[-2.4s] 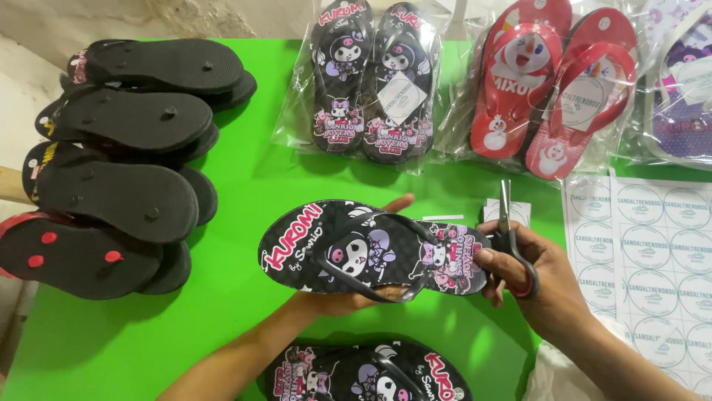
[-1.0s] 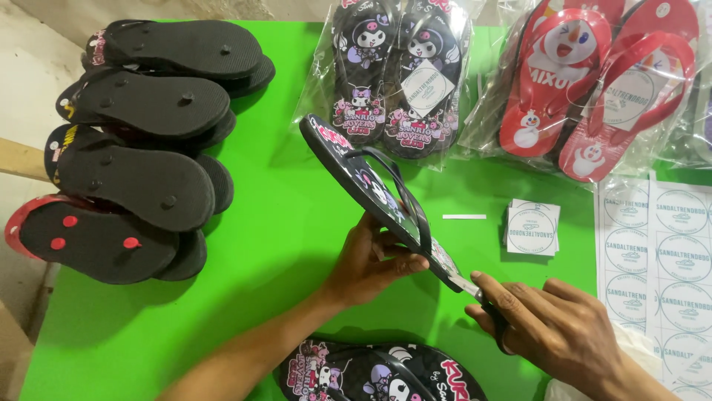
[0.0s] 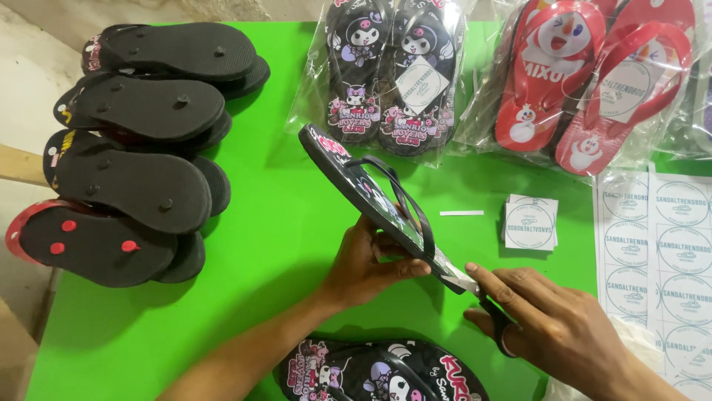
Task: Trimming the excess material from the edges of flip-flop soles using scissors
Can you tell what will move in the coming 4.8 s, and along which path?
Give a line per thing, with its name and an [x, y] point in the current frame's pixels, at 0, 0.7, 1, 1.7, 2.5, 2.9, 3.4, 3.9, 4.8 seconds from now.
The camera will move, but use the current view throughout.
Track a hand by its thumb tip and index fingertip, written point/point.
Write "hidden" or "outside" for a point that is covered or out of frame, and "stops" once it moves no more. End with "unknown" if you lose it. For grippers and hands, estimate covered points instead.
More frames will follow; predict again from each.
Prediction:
black Kuromi flip-flop: [380, 208] [381, 210] [384, 201] [391, 190] [398, 195] [399, 195] [401, 198] [404, 199] [412, 203]
black-handled scissors: [483, 301] [485, 302] [495, 290] [496, 284] [495, 289] [495, 288] [496, 289] [494, 289] [485, 291]
left hand: [424, 269]/[409, 219] [426, 270]/[413, 232] [417, 251]/[412, 253] [404, 239]/[395, 221] [412, 248]/[406, 224] [411, 248]/[405, 226] [415, 255]/[407, 231] [418, 257]/[413, 229] [422, 259]/[412, 237]
right hand: [469, 313]/[471, 268] [467, 314]/[471, 270] [475, 303]/[481, 260] [478, 295]/[484, 251] [471, 301]/[480, 256] [471, 303]/[482, 255] [477, 298]/[482, 255] [480, 293]/[483, 254] [487, 319]/[478, 254]

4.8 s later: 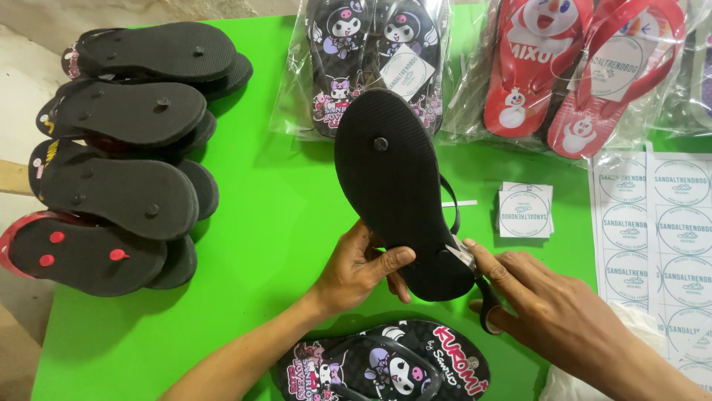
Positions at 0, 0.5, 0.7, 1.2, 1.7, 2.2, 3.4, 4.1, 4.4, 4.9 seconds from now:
black Kuromi flip-flop: [400, 197] [406, 200] [405, 199] [405, 201] [407, 201] [407, 202] [407, 208] [409, 212] [413, 211] [402, 215]
left hand: [413, 254]/[403, 232] [414, 260]/[406, 235] [415, 260]/[409, 231] [414, 261]/[406, 236] [415, 263]/[402, 242] [418, 266]/[404, 244] [424, 273]/[414, 268] [412, 266]/[390, 208] [397, 242]/[374, 200] [391, 245]/[369, 198]
right hand: [484, 311]/[472, 246] [482, 312]/[471, 249] [486, 308]/[472, 250] [478, 310]/[471, 249] [480, 310]/[470, 248] [481, 304]/[470, 247] [484, 304]/[473, 245] [489, 304]/[474, 246] [493, 317]/[479, 238] [490, 326]/[464, 252]

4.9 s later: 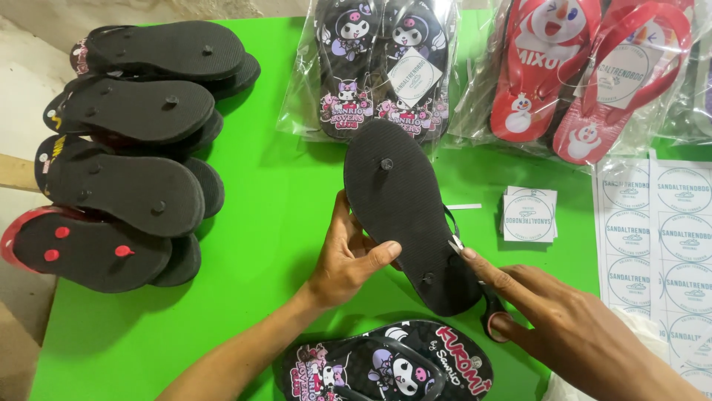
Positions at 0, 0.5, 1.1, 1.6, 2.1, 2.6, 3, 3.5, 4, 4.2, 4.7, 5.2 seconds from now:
black Kuromi flip-flop: [408, 217] [416, 222] [420, 224] [416, 223] [423, 230] [430, 236] [436, 246] [441, 250] [437, 257] [439, 265] [445, 269] [448, 273]
left hand: [396, 247]/[375, 199] [399, 252]/[383, 190] [401, 253]/[387, 193] [400, 252]/[384, 192] [405, 261]/[393, 200] [413, 271]/[403, 215] [418, 280]/[413, 228] [419, 279]/[419, 224] [416, 264]/[418, 253] [422, 274]/[420, 275] [427, 277]/[434, 271] [428, 283]/[433, 277]
right hand: [493, 329]/[468, 255] [498, 323]/[478, 257] [500, 326]/[479, 262] [494, 312]/[484, 250] [492, 315]/[484, 253] [491, 312]/[488, 250] [498, 324]/[492, 252] [494, 310]/[492, 245] [495, 316]/[488, 253] [493, 317]/[488, 253] [499, 323]/[489, 251] [499, 316]/[492, 251]

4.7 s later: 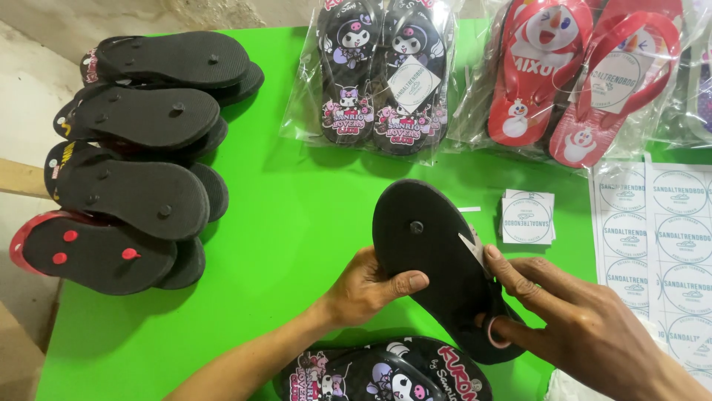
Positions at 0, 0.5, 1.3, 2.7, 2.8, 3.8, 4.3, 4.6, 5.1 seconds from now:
black Kuromi flip-flop: [444, 271] [446, 274] [453, 289] [455, 298] [451, 292] [483, 251] [483, 266] [484, 278] [487, 288]
black-handled scissors: [493, 287] [493, 284] [499, 292] [518, 294] [518, 287] [554, 274] [555, 270] [554, 269] [560, 271]
left hand: [426, 278]/[433, 273] [427, 284]/[432, 279] [431, 298]/[437, 287] [430, 306]/[428, 298] [428, 298]/[441, 263] [501, 241]/[486, 212] [492, 240]/[482, 217] [497, 251]/[485, 227] [502, 260]/[490, 235]
right hand: [498, 324]/[487, 253] [497, 317]/[490, 253] [505, 323]/[493, 255] [524, 338]/[509, 259] [526, 327]/[507, 253] [506, 294]/[539, 246] [531, 274]/[549, 229] [535, 274]/[550, 221] [537, 280]/[555, 225]

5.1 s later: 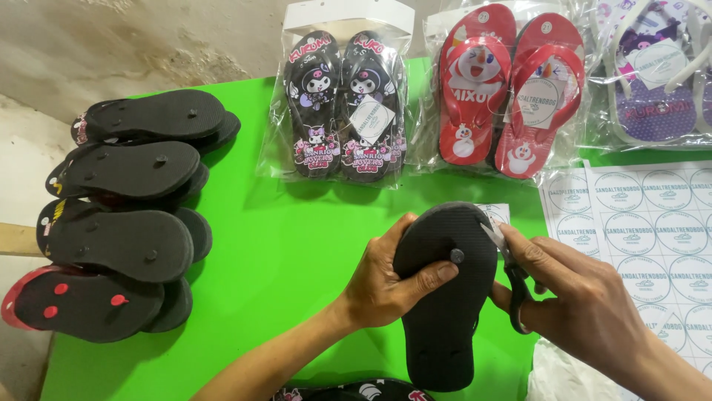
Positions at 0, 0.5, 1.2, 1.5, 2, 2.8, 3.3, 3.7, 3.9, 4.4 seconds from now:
black Kuromi flip-flop: [444, 294] [440, 294] [424, 292] [420, 291] [413, 296] [390, 304] [384, 309] [379, 311] stops
black-handled scissors: [513, 273] [519, 274] [517, 278] [518, 279] [512, 284] [504, 294] [499, 304] [499, 310] [501, 311] [495, 313]
left hand: [453, 267]/[442, 246] [451, 271]/[436, 251] [443, 282]/[433, 254] [440, 276]/[437, 248] [438, 283]/[423, 265] [427, 295]/[418, 272] [426, 303]/[417, 275] [422, 306]/[417, 279] [418, 310]/[415, 285] [416, 314]/[414, 290]
right hand: [497, 283]/[501, 231] [498, 286]/[501, 230] [487, 292]/[502, 233] [485, 295]/[500, 236] [480, 303]/[490, 237] [476, 314]/[480, 258] [470, 329]/[475, 265] [476, 328]/[476, 276] [478, 332]/[477, 277] [475, 328]/[470, 280]

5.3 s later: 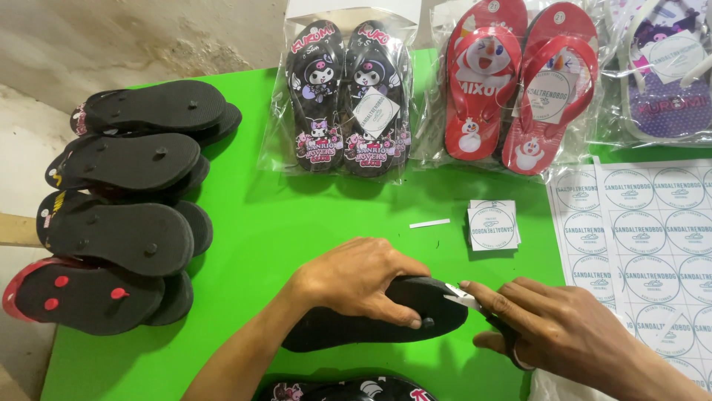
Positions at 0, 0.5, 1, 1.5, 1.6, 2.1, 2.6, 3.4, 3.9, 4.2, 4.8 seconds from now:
black Kuromi flip-flop: [375, 315] [376, 319] [406, 266] [387, 255] [382, 253] [363, 253] [365, 254] [368, 258] [371, 259] stops
black-handled scissors: [494, 319] [492, 319] [536, 271] [518, 284] [505, 291] [490, 306] [493, 308] [492, 305] [494, 312] [493, 311] [493, 318]
left hand: [417, 321]/[411, 299] [417, 327]/[411, 304] [431, 275]/[410, 239] [420, 295]/[423, 305] [417, 289]/[429, 283] [396, 282]/[406, 281] [397, 288]/[401, 291] [402, 295]/[406, 290] [403, 299]/[409, 290] [402, 298]/[408, 289] [404, 304]/[404, 301]
right hand: [477, 338]/[468, 287] [474, 337]/[463, 289] [501, 292]/[499, 252] [485, 301]/[484, 258] [473, 312]/[467, 277] [462, 321]/[472, 269] [465, 323]/[476, 273] [470, 312]/[474, 269] [468, 327]/[472, 276] [468, 325]/[472, 277] [468, 336]/[469, 279]

